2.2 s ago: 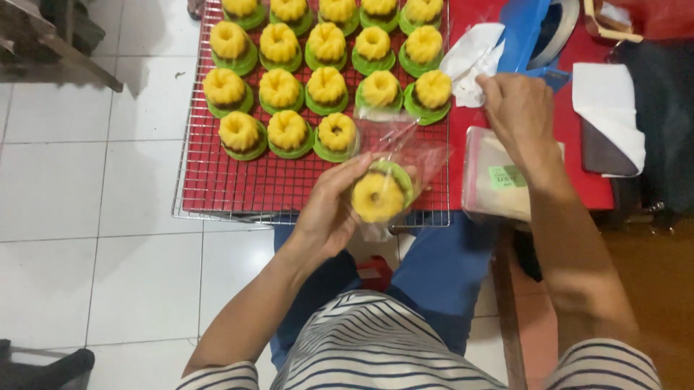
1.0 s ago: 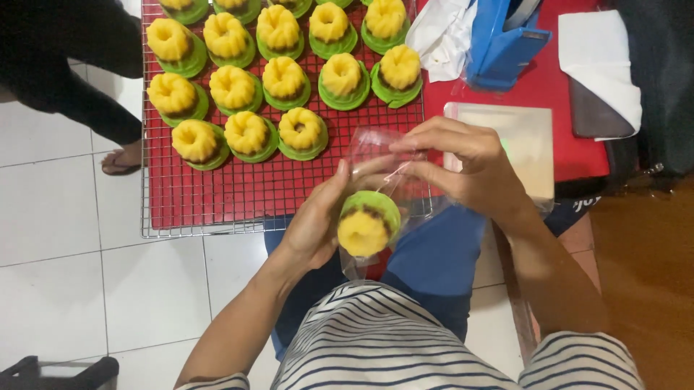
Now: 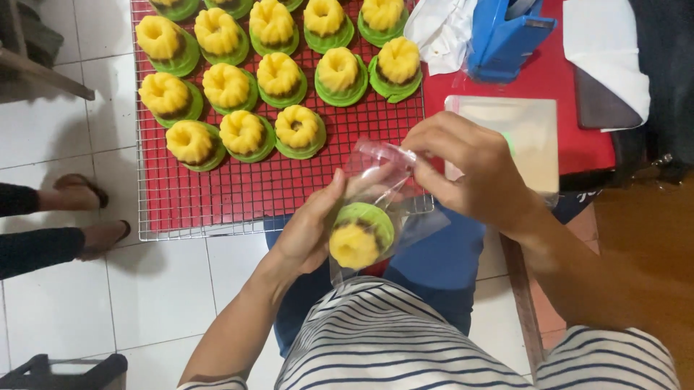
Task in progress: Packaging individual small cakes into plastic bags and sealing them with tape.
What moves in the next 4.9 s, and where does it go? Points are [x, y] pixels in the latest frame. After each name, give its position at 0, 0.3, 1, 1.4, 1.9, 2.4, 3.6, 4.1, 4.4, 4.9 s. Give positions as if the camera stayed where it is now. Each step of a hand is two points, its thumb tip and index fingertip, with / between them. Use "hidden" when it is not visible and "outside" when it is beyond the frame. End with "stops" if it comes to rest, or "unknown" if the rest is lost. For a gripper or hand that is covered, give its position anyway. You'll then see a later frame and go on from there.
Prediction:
small yellow-green cake in a clear plastic bag: [361, 233] [358, 230] [356, 232] [359, 231] [352, 233] [353, 225] [349, 250] [339, 245] [328, 242] [339, 243]
left hand: [345, 171]/[395, 168] [337, 167]/[392, 165] [338, 180]/[381, 180] [343, 179]/[387, 177] [344, 176]/[391, 180] [332, 167]/[384, 168] [351, 190]/[389, 212] [334, 186]/[388, 196] [319, 186]/[373, 196] [332, 186]/[382, 195]
right hand: [408, 154]/[401, 156] [395, 179]/[394, 155] [394, 168]/[390, 159] [388, 167]/[385, 158] [401, 142]/[399, 147] [394, 168]/[391, 152] [434, 95]/[427, 108] unknown

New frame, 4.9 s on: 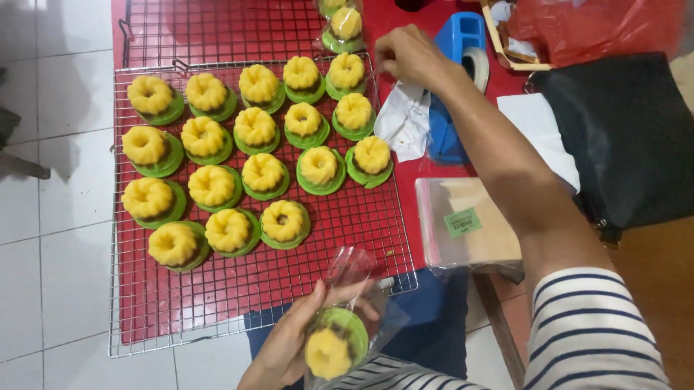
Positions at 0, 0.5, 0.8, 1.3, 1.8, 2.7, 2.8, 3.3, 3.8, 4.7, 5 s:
small yellow-green cake in a clear plastic bag: [335, 341] [332, 337] [339, 336] [347, 346] [338, 346] [341, 336] [342, 340] [344, 341] [341, 314] [349, 319] [346, 325]
crumpled white tissue: [403, 120] [403, 120] [403, 120] [403, 120] [408, 97] [398, 112] [397, 114] [392, 111] [400, 133] stops
left hand: [324, 282]/[372, 284] [320, 279]/[366, 282] [325, 277]/[373, 283] [334, 285]/[380, 291] [326, 290]/[373, 294] [329, 283]/[374, 289] [331, 283]/[377, 289] [330, 284]/[378, 287] [322, 260]/[363, 250] [345, 284]/[363, 248] [347, 300]/[362, 245]
right hand: [386, 67]/[381, 67] [479, 31]/[473, 29] [502, 117]/[504, 71] [446, 84]/[444, 75] [421, 90]/[410, 92] [416, 122]/[413, 128] [416, 125]/[409, 125] [395, 109]/[403, 114] [413, 106]/[414, 94] [375, 259]/[366, 241] [377, 246]/[371, 239]

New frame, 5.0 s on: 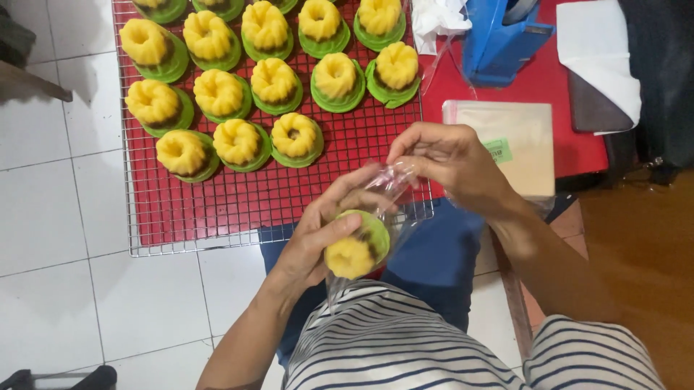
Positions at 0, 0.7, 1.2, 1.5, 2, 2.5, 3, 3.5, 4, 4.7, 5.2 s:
small yellow-green cake in a clear plastic bag: [357, 244] [358, 231] [361, 228] [363, 219] [370, 218] [373, 222] [374, 233] [385, 244] stops
left hand: [359, 216]/[379, 165] [341, 194]/[372, 162] [346, 189]/[365, 170] [335, 178]/[357, 173] [329, 170]/[356, 164] [330, 166]/[335, 129] [331, 180]/[347, 165] [336, 201]/[352, 183] [341, 211]/[350, 203] [324, 201]/[334, 208] [322, 202]/[332, 207]
right hand: [396, 167]/[390, 159] [402, 191]/[405, 185] [404, 180]/[405, 165] [390, 182]/[398, 186] [404, 170]/[411, 176] [410, 166]/[412, 174] [398, 172]/[401, 181] [399, 181]/[400, 189] stops

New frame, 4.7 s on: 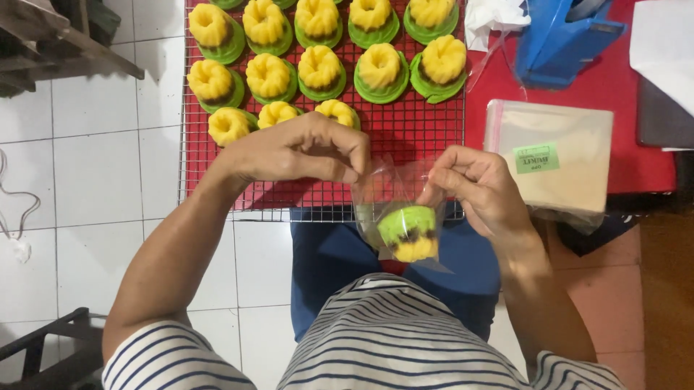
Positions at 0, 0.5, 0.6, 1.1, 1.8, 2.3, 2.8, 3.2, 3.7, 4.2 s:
small yellow-green cake in a clear plastic bag: [408, 230] [406, 228] [407, 227] [398, 221] [404, 221] [404, 220] [405, 215] [406, 215] [406, 196] [404, 191]
left hand: [352, 180]/[360, 188] [350, 182]/[359, 188] [347, 183]/[367, 190] [366, 189]/[349, 187] [369, 195]/[358, 183] [368, 191]/[370, 179] [359, 174]/[370, 146] [351, 147]/[358, 107] [377, 175]/[381, 141] [381, 152]/[392, 148]
right hand: [428, 172]/[429, 181] [427, 170]/[428, 179] [428, 170]/[428, 179] [424, 165]/[424, 174] [424, 161]/[425, 169] [424, 160]/[425, 167] [428, 157]/[428, 165] [430, 154]/[429, 162] [442, 141]/[442, 151] [445, 136]/[441, 146]

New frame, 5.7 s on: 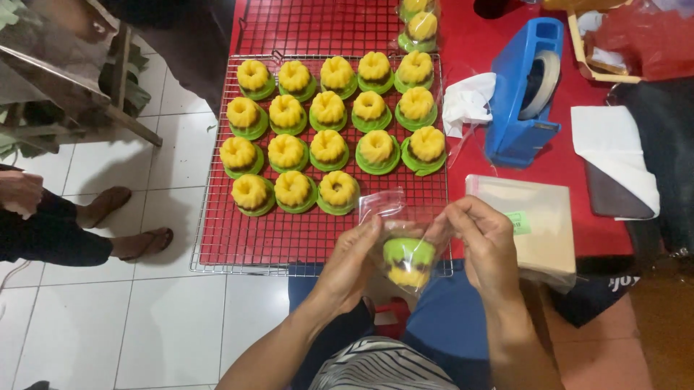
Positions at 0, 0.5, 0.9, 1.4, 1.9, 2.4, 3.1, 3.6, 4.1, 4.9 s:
small yellow-green cake in a clear plastic bag: [409, 260] [414, 264] [414, 269] [412, 274] [405, 277] [400, 264] [410, 255] [413, 255] [417, 252] [409, 261]
left hand: [380, 217]/[406, 220] [385, 222]/[414, 223] [386, 224]/[416, 226] [384, 227]/[414, 230] [375, 225]/[398, 230] [377, 225]/[405, 223] [385, 225]/[399, 228] [383, 220]/[396, 220] [404, 236]/[423, 232] [404, 231]/[415, 241]
right hand: [448, 204]/[439, 222] [459, 205]/[449, 221] [442, 208]/[433, 221] [408, 226]/[413, 224] [407, 230]/[403, 231] [419, 257]/[406, 235] [389, 277]/[403, 236] [402, 268]/[408, 237] [407, 265]/[413, 233] [413, 230]/[416, 217]

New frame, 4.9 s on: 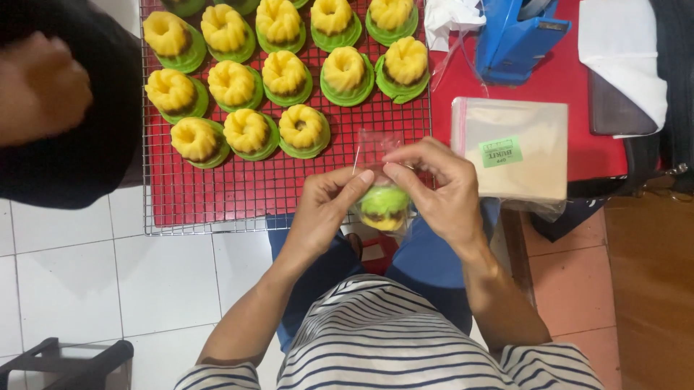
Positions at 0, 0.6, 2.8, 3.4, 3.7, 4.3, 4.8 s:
small yellow-green cake in a clear plastic bag: [384, 205] [395, 202] [363, 200] [381, 218] [390, 236] [499, 54] outside
left hand: [376, 171]/[389, 182] [368, 170]/[385, 172] [352, 230]/[350, 174] [369, 247]/[369, 192] [380, 265]/[384, 209] [483, 42]/[508, 20] outside
right hand: [387, 169]/[390, 154] [399, 185]/[393, 146] outside outside/[540, 18] [560, 4]/[559, 16] [571, 8]/[574, 12] [602, 14]/[589, 23]

